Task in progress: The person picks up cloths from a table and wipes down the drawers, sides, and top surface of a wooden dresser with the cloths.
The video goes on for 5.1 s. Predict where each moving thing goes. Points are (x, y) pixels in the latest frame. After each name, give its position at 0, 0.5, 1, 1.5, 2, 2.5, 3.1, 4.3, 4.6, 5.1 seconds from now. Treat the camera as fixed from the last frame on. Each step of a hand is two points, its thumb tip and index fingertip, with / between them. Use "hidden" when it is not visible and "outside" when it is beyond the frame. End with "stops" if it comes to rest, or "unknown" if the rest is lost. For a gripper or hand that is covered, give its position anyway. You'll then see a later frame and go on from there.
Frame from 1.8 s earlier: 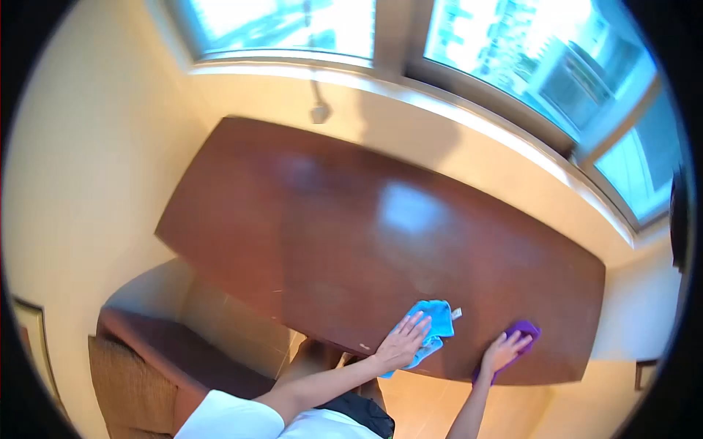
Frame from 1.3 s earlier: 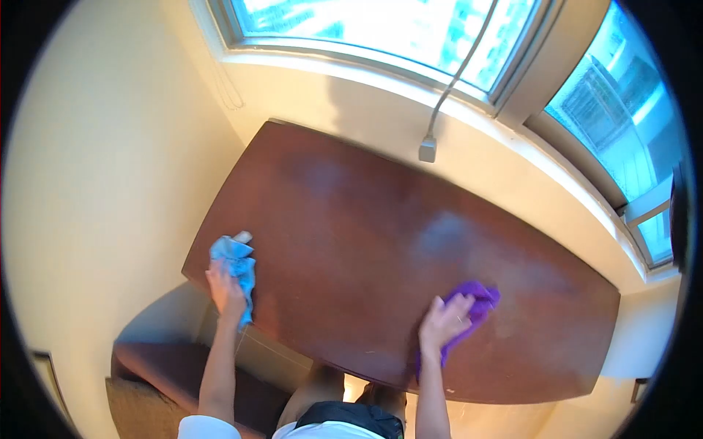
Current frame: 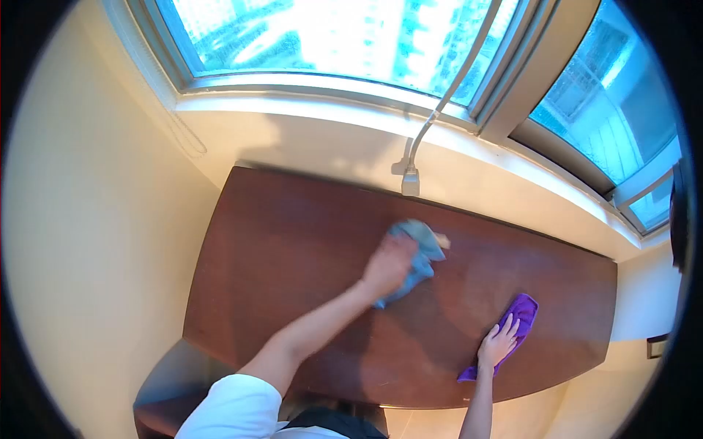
blue cloth: (413, 256) (234, 222) (418, 258) (226, 277) (301, 306) (537, 368) (308, 357) (452, 399) (518, 382) (582, 353)
purple cloth: (510, 330) (510, 330) (507, 332) (428, 255) (544, 296) (574, 355) (497, 366) (573, 371) (592, 360) (598, 349)
left hand: (405, 259)/(411, 240) (235, 208)/(224, 201) (411, 267)/(416, 250) (237, 283)/(227, 269) (312, 313)/(301, 297) (536, 378)/(542, 365) (309, 367)/(307, 352) (449, 405)/(458, 393) (511, 393)/(523, 379) (578, 363)/(586, 351)
right hand: (500, 324)/(513, 312) (500, 324)/(513, 312) (499, 324)/(512, 312) (408, 257)/(412, 245) (534, 307)/(539, 294) (570, 351)/(575, 343) (475, 373)/(488, 359) (564, 380)/(574, 369) (588, 366)/(596, 356) (591, 357)/(597, 345)

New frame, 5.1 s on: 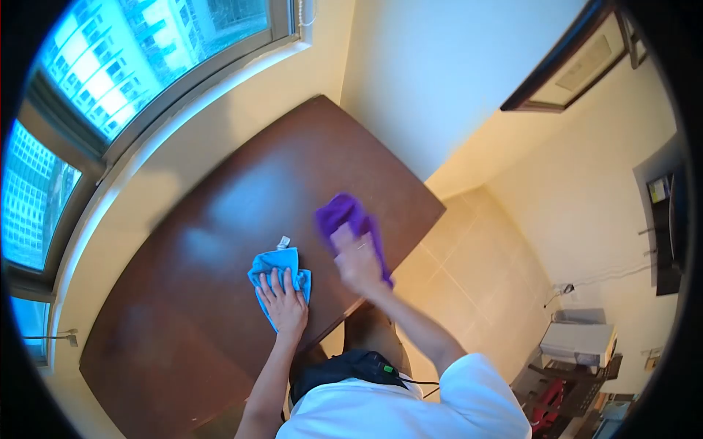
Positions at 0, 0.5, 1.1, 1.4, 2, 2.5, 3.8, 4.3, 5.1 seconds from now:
blue cloth: (279, 279) (327, 229) (300, 160) (363, 214) (357, 168) (360, 167) (348, 208) (353, 207) (355, 215)
purple cloth: (350, 229) (371, 194) (325, 139) (403, 196) (351, 118) (372, 145) hidden (393, 146) (369, 2)
left hand: (298, 289)/(289, 269) (344, 244)/(336, 222) (316, 161)/(307, 147) (378, 227)/(377, 203) (377, 176)/(366, 157) (374, 176)/(364, 158) (365, 212)/(346, 199) (369, 212)/(351, 199) (369, 217)/(352, 210)
right hand: (341, 252)/(339, 228) (381, 219)/(367, 198) (321, 148)/(312, 130) (399, 219)/(394, 195) (342, 127)/(340, 109) (360, 129)/(365, 121) (340, 123)/(336, 112) (392, 143)/(380, 140) (364, 10)/outside

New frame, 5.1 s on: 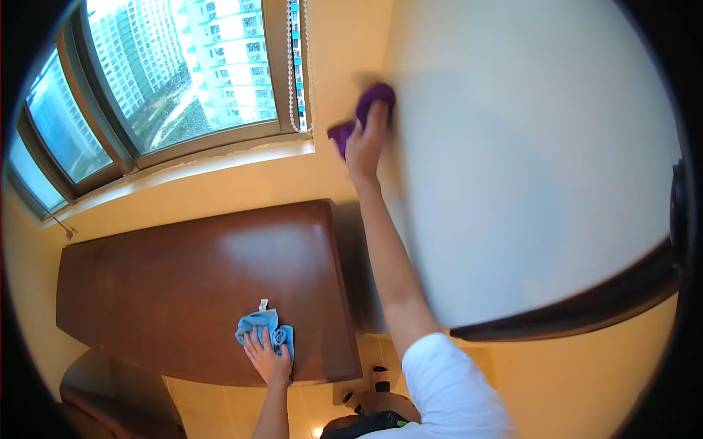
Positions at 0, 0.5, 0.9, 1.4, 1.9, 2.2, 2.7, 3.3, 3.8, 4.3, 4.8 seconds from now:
blue cloth: (266, 333) (264, 335) (265, 339) (279, 349) (283, 347) (323, 352) (319, 323) (318, 328) (323, 341) (327, 353) (332, 366)
purple cloth: (366, 116) (351, 303) (345, 349) (342, 311) (328, 258) (342, 333) (346, 341) (339, 292) (337, 287) (334, 281) (331, 275)
left hand: (280, 343)/(265, 327) (279, 344)/(265, 329) (279, 348)/(268, 335) (282, 355)/(274, 345) (284, 354)/(276, 347) (324, 364)/(321, 351) (325, 328)/(313, 316) (320, 333)/(308, 330) (345, 359)/(332, 352) unknown
right hand: (356, 127)/(378, 108) (356, 310)/(353, 293) (348, 328)/(348, 311) (335, 325)/(331, 309) (314, 260)/(309, 249) (329, 346)/(325, 332) (344, 349)/(339, 328) (285, 296)/(281, 279) (305, 382)/(300, 365) unknown

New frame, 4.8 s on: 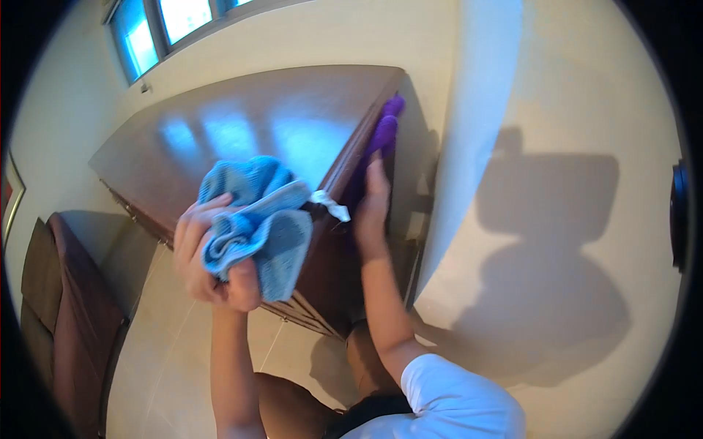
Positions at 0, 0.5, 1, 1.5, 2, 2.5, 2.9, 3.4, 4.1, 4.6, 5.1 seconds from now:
blue cloth: (257, 225) (258, 220) (248, 229) (265, 292) (254, 274) (231, 260) (251, 272) (174, 242) (206, 268) (256, 311) (284, 317)
purple cloth: (383, 134) (398, 110) (379, 230) (340, 268) (322, 286) (333, 292) (326, 299) (323, 296) (326, 295) (329, 298) (348, 308)
left hand: (248, 245)/(237, 219) (246, 247)/(242, 221) (240, 249)/(236, 222) (292, 301)/(264, 285) (292, 288)/(270, 263) (252, 268)/(228, 245) (275, 278)/(236, 253) (163, 217)/(158, 214) (237, 273)/(225, 263) (238, 302)/(247, 299) (301, 312)/(288, 305)
right hand: (382, 169)/(374, 156) (399, 84)/(389, 83) (386, 199)/(380, 198) (293, 295)/(313, 265) (295, 288)/(321, 255) (322, 284)/(349, 251) (309, 288)/(347, 252) (314, 285)/(356, 256) (310, 287)/(355, 260) (305, 298)/(322, 281) (322, 323)/(331, 311)

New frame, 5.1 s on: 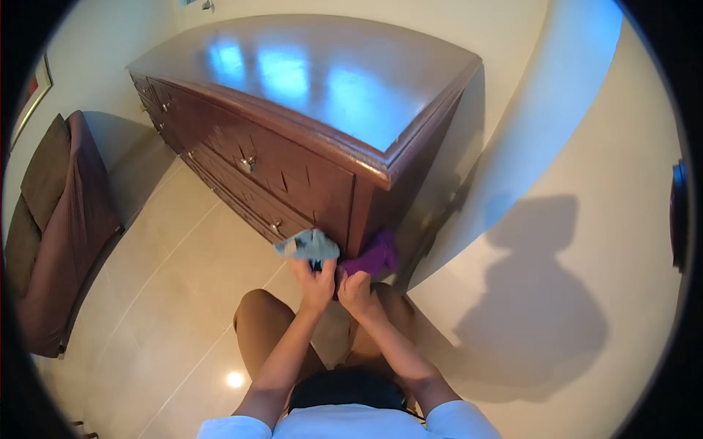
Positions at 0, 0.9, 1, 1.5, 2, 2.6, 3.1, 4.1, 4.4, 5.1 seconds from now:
blue cloth: (309, 248) (307, 254) (304, 251) (309, 276) (314, 217) (334, 253) (338, 266) (410, 237) (401, 214) (398, 192)
purple cloth: (371, 258) (364, 260) (376, 237) (353, 281) (403, 195) (440, 148) (370, 279) (446, 120) (451, 116) (459, 109)
left hand: (328, 247)/(317, 236) (293, 237)/(294, 232) (293, 240)/(304, 233) (289, 266)/(301, 255) (340, 229)/(323, 208) (371, 247)/(369, 238) (372, 261)/(372, 251) (380, 219)/(380, 213) (414, 203)/(411, 193) (385, 222)/(386, 199)
right hand: (340, 267)/(354, 256) (352, 261)/(358, 249) (348, 245)/(354, 234) (343, 276)/(360, 264) (360, 232)/(372, 206) (426, 158)/(433, 145) (390, 244)/(384, 240) (455, 96)/(458, 92) (417, 172)/(422, 166) (461, 95)/(462, 86)

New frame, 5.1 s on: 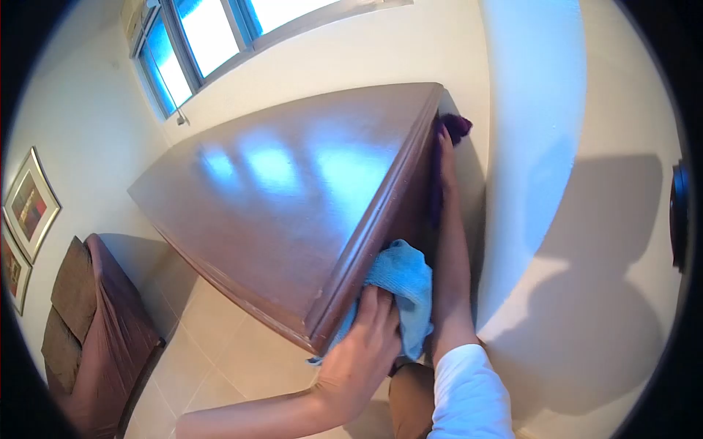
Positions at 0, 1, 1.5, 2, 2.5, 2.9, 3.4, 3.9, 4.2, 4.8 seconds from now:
blue cloth: (390, 296) (376, 319) (375, 413) (356, 374) (336, 364) (326, 361) (337, 362) (296, 308) (288, 323) (257, 308)
purple cloth: (444, 150) (401, 378) (369, 381) (407, 360) (403, 332) (397, 355) (402, 349) (408, 340) (384, 343) (382, 346)
left hand: (383, 333)/(379, 308) (386, 346)/(386, 328) (356, 397)/(359, 396) (345, 358)/(362, 349) (333, 360)/(345, 348) (328, 364)/(337, 347) (347, 366)/(344, 357) (344, 335)/(298, 298) (302, 328)/(292, 314) (257, 303)/(259, 295)
right hand: (439, 135)/(437, 123) (402, 325)/(404, 309) (397, 374)/(388, 365) (408, 342)/(404, 335) (412, 324)/(413, 312) (404, 344)/(404, 338) (417, 307)/(408, 305) (413, 313)/(414, 296) (373, 349)/(411, 309) (360, 363)/(422, 307)

